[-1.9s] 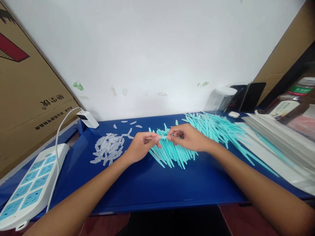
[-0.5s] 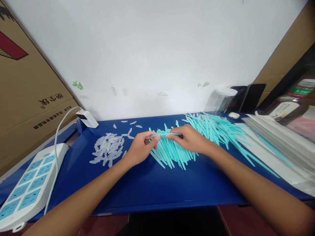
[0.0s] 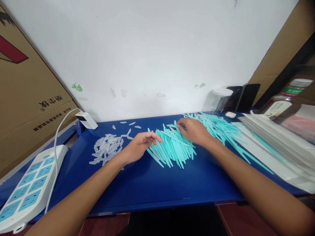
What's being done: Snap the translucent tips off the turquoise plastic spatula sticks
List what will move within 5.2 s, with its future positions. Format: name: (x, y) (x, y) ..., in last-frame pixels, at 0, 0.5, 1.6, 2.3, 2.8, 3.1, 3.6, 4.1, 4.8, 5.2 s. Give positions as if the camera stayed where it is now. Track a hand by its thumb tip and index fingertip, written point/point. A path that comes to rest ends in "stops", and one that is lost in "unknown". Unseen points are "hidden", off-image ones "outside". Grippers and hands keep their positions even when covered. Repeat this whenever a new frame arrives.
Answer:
translucent plastic tip: hidden hidden hidden (162, 136) (154, 131) (155, 132) (156, 132) (153, 129) stops
turquoise spatula stick: hidden hidden hidden hidden hidden (177, 130) (172, 129) (175, 132) (185, 123) (186, 123)
left hand: (153, 143)/(162, 143) (166, 148)/(166, 129) (169, 152)/(162, 122) (161, 138)/(163, 140) (155, 133)/(156, 131) (157, 134)/(157, 132) (157, 133)/(157, 134) (155, 130)/(154, 132) stops
right hand: (179, 125)/(179, 128) (163, 140)/(164, 143) (160, 147)/(163, 148) (164, 135)/(166, 137) (167, 139)/(171, 137) (170, 131)/(173, 135) (168, 130)/(167, 134) (167, 138)/(172, 137) (178, 125)/(183, 130) (181, 125)/(184, 128)

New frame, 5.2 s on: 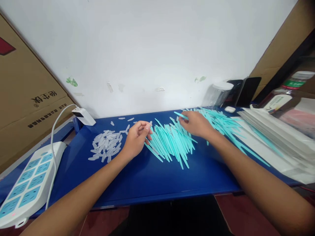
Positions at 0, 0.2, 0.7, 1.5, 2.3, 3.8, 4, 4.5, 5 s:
translucent plastic tip: (150, 124) (151, 124) (152, 125) (149, 124) (149, 123) (152, 127) (151, 125) (152, 126) (158, 134)
turquoise spatula stick: hidden hidden hidden (169, 119) (169, 116) (167, 120) (167, 118) (167, 121) (169, 128)
left hand: (152, 125)/(152, 128) (153, 125)/(152, 127) (154, 126)/(153, 128) (150, 124)/(151, 123) (149, 123)/(149, 122) (153, 126)/(153, 127) (150, 125)/(151, 125) (151, 125)/(152, 126) (158, 134)/(158, 135)
right hand: (180, 120)/(182, 123) (179, 123)/(185, 125) (178, 127)/(181, 127) (172, 114)/(175, 119) (173, 112)/(175, 116) (171, 115)/(174, 120) (172, 113)/(175, 119) (171, 116)/(175, 121) (171, 118)/(176, 124)

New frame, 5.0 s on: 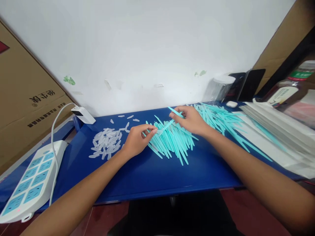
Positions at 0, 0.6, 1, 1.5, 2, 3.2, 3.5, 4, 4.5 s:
translucent plastic tip: (157, 131) (160, 134) (160, 133) (146, 122) (152, 128) (150, 122) (152, 123) (153, 125) (148, 120)
turquoise spatula stick: (179, 115) (179, 116) (179, 115) (184, 110) (178, 115) (187, 108) (183, 110) (183, 110) (190, 105)
turquoise spatula stick: (168, 125) (169, 126) (169, 126) (168, 116) (164, 123) (170, 113) (168, 116) (168, 117) (172, 109)
left hand: (157, 131)/(158, 132) (159, 135)/(161, 136) (159, 134)/(160, 135) (147, 121)/(147, 121) (155, 127)/(155, 126) (149, 122)/(150, 122) (151, 123)/(151, 124) (153, 126)/(153, 125) (147, 121)/(147, 121)
right hand: (170, 114)/(175, 120) (169, 115)/(173, 121) (170, 115)/(173, 120) (172, 109)/(172, 112) (166, 116)/(168, 120) (174, 105)/(175, 109) (171, 109)/(172, 112) (170, 111)/(171, 114) (177, 102)/(177, 106)

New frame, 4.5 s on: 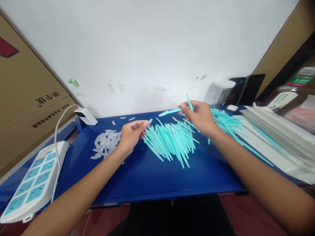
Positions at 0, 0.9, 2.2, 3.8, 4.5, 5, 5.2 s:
translucent plastic tip: (150, 122) (164, 138) (149, 124) (148, 122) (150, 124) stops
turquoise spatula stick: (191, 108) (184, 115) (185, 115) (248, 86) (193, 108) (213, 97) (219, 103)
turquoise spatula stick: (174, 111) (170, 122) (170, 119) (227, 82) (179, 113) hidden hidden
left hand: (149, 122)/(149, 123) (164, 140)/(165, 141) (149, 124)/(149, 123) (147, 121)/(148, 123) (150, 123)/(150, 124) stops
right hand: (179, 104)/(179, 108) (173, 114)/(175, 121) (174, 113)/(179, 123) (246, 76)/(235, 82) (184, 102)/(182, 110) (205, 99)/(204, 100) (213, 106)/(216, 106)

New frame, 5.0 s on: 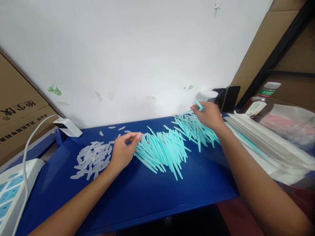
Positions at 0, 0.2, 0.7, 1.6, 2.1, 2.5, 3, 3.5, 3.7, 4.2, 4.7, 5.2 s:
translucent plastic tip: (143, 135) (144, 136) (143, 135) (143, 135) (145, 136) (144, 134) (143, 134) (145, 137) (148, 140) (145, 140) stops
turquoise spatula stick: (200, 106) (206, 111) (180, 126) (171, 127) (172, 117) (166, 122) (162, 127) (161, 131) (163, 134) hidden hidden hidden
left hand: (143, 135)/(143, 136) (143, 135)/(143, 136) (143, 135)/(143, 136) (143, 136)/(144, 136) (144, 136)/(144, 137) (143, 135)/(144, 136) (142, 135)/(143, 135) (146, 138)/(147, 139) (148, 141)/(149, 142) (145, 139)/(146, 143) (143, 138)/(143, 140) (144, 138)/(144, 141)
right hand: (193, 108)/(193, 109) (201, 115)/(204, 115) (175, 133)/(178, 130) (166, 119)/(170, 125) (173, 112)/(175, 115) (169, 119)/(166, 120) (165, 124)/(163, 127) (163, 129)/(162, 132) (162, 131)/(160, 133) (206, 116)/(206, 118) (172, 133)/(177, 136) (172, 143)/(178, 141)

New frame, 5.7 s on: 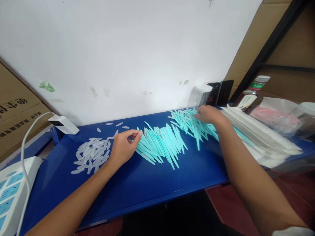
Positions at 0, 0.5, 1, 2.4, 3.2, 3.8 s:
bunch of turquoise spatula sticks: hidden hidden (177, 138) (174, 142) (168, 126) (169, 128)
left hand: (142, 133)/(143, 136) (142, 133)/(142, 135) (142, 133)/(143, 136) (141, 132)/(141, 134) (123, 127)/(124, 124) (126, 132)/(128, 130)
right hand: (196, 114)/(199, 115) (173, 119)/(172, 118) (177, 116)/(181, 114) (165, 137)/(173, 142) (159, 126)/(163, 128) (159, 130)/(170, 129)

